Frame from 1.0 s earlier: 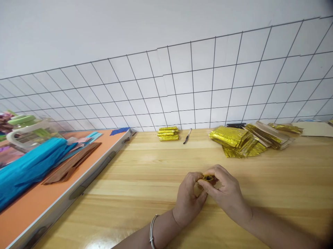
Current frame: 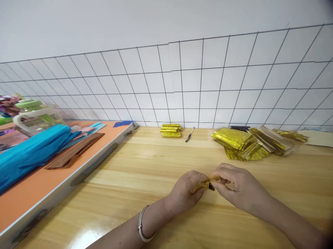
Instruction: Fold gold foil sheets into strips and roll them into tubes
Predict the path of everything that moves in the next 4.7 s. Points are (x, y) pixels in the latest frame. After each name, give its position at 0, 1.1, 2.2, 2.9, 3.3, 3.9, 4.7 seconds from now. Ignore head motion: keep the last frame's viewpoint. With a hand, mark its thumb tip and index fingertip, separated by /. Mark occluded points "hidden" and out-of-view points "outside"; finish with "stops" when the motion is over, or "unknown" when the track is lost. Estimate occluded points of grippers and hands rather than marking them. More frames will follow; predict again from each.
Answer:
gold foil tube: (206, 185) (212, 193) (203, 175) (204, 177) (204, 177) (196, 166) (201, 177)
left hand: (202, 188)/(210, 183) (206, 197)/(215, 194) (204, 178)/(199, 165) (201, 179)/(200, 170) (207, 185)/(204, 169) (192, 166)/(188, 159) (202, 183)/(202, 180)
right hand: (216, 183)/(212, 184) (226, 191)/(225, 196) (203, 182)/(201, 179) (202, 182)/(203, 184) (202, 185)/(200, 184) (209, 175)/(206, 167) (206, 181)/(203, 173)

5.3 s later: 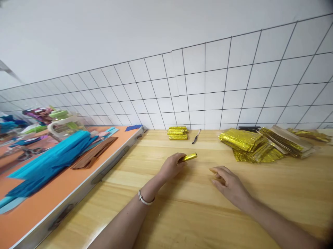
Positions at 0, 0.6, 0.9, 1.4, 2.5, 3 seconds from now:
gold foil tube: (187, 158) (177, 157) (179, 158) (181, 158) (178, 135) (178, 135)
left hand: (185, 164)/(187, 159) (171, 161)/(173, 156) (175, 161)/(176, 156) (178, 160)/(179, 156) (177, 139)/(176, 134) (177, 139)/(177, 134)
right hand: (215, 180)/(211, 171) (214, 182)/(209, 177) (214, 183)/(209, 179) (214, 183)/(210, 181) stops

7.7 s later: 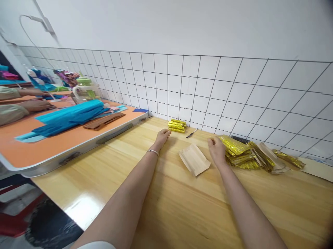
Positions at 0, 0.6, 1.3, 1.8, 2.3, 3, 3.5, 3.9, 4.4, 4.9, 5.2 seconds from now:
gold foil sheet with tan backing: (195, 159) (194, 168) (195, 163) (198, 156) (196, 159) (201, 155) (201, 151) (201, 152) (199, 148) (201, 144) (202, 144)
right hand: (208, 140)/(206, 139) (184, 164)/(185, 152) (196, 151)/(194, 143) (196, 145)/(194, 139) (203, 175)/(201, 155) (209, 161)/(209, 159) (208, 155)/(212, 155) (209, 155)/(211, 155) (210, 149)/(213, 148) (212, 151)/(215, 150) (212, 152)/(217, 149)

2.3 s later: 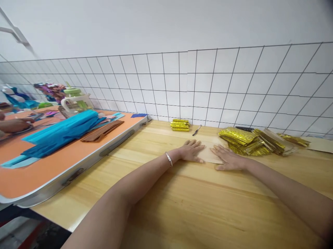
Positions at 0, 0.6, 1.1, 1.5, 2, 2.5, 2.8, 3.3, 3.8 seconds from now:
gold foil sheet with tan backing: (208, 154) (212, 150) (210, 146) (211, 147) (211, 143) (212, 139) (213, 139) (212, 143) (213, 145)
left hand: (202, 162)/(205, 146) (201, 148)/(198, 151) (201, 144)/(200, 141) (201, 143)/(200, 141) (202, 142)/(199, 142) (201, 139)/(197, 138) (202, 141)/(199, 139) (200, 143)/(201, 139) (207, 157)/(212, 147)
right hand: (219, 168)/(212, 149) (222, 153)/(221, 152) (219, 148)/(222, 148) (220, 148)/(222, 148) (223, 141)/(225, 140) (224, 144)/(227, 141) (225, 144)/(228, 140) (226, 144)/(225, 142) (225, 146)/(228, 140)

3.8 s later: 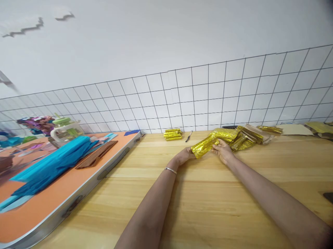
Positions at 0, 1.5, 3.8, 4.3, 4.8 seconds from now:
gold foil sheet with tan backing: (203, 147) (201, 146) (201, 147) (203, 150) (205, 154)
left hand: (200, 158)/(202, 149) (191, 146)/(193, 145) unknown
right hand: (214, 146)/(215, 139) (214, 143)/(213, 142) (213, 144)/(213, 141) (212, 148)/(213, 145) (212, 152)/(214, 149)

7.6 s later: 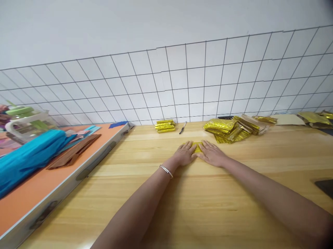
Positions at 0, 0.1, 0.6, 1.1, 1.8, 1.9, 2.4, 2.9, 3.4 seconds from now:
gold foil sheet with tan backing: (197, 147) (196, 147) (197, 145) (195, 145) (196, 145) (196, 146) (190, 145) (192, 146) (193, 146)
left hand: (197, 154)/(197, 145) (198, 156)/(198, 146) (198, 159)/(199, 147) (194, 153)/(195, 145) (194, 153)/(194, 144) (195, 154)/(194, 144) (193, 153)/(192, 144) (192, 153)/(192, 144) (191, 147)/(193, 144)

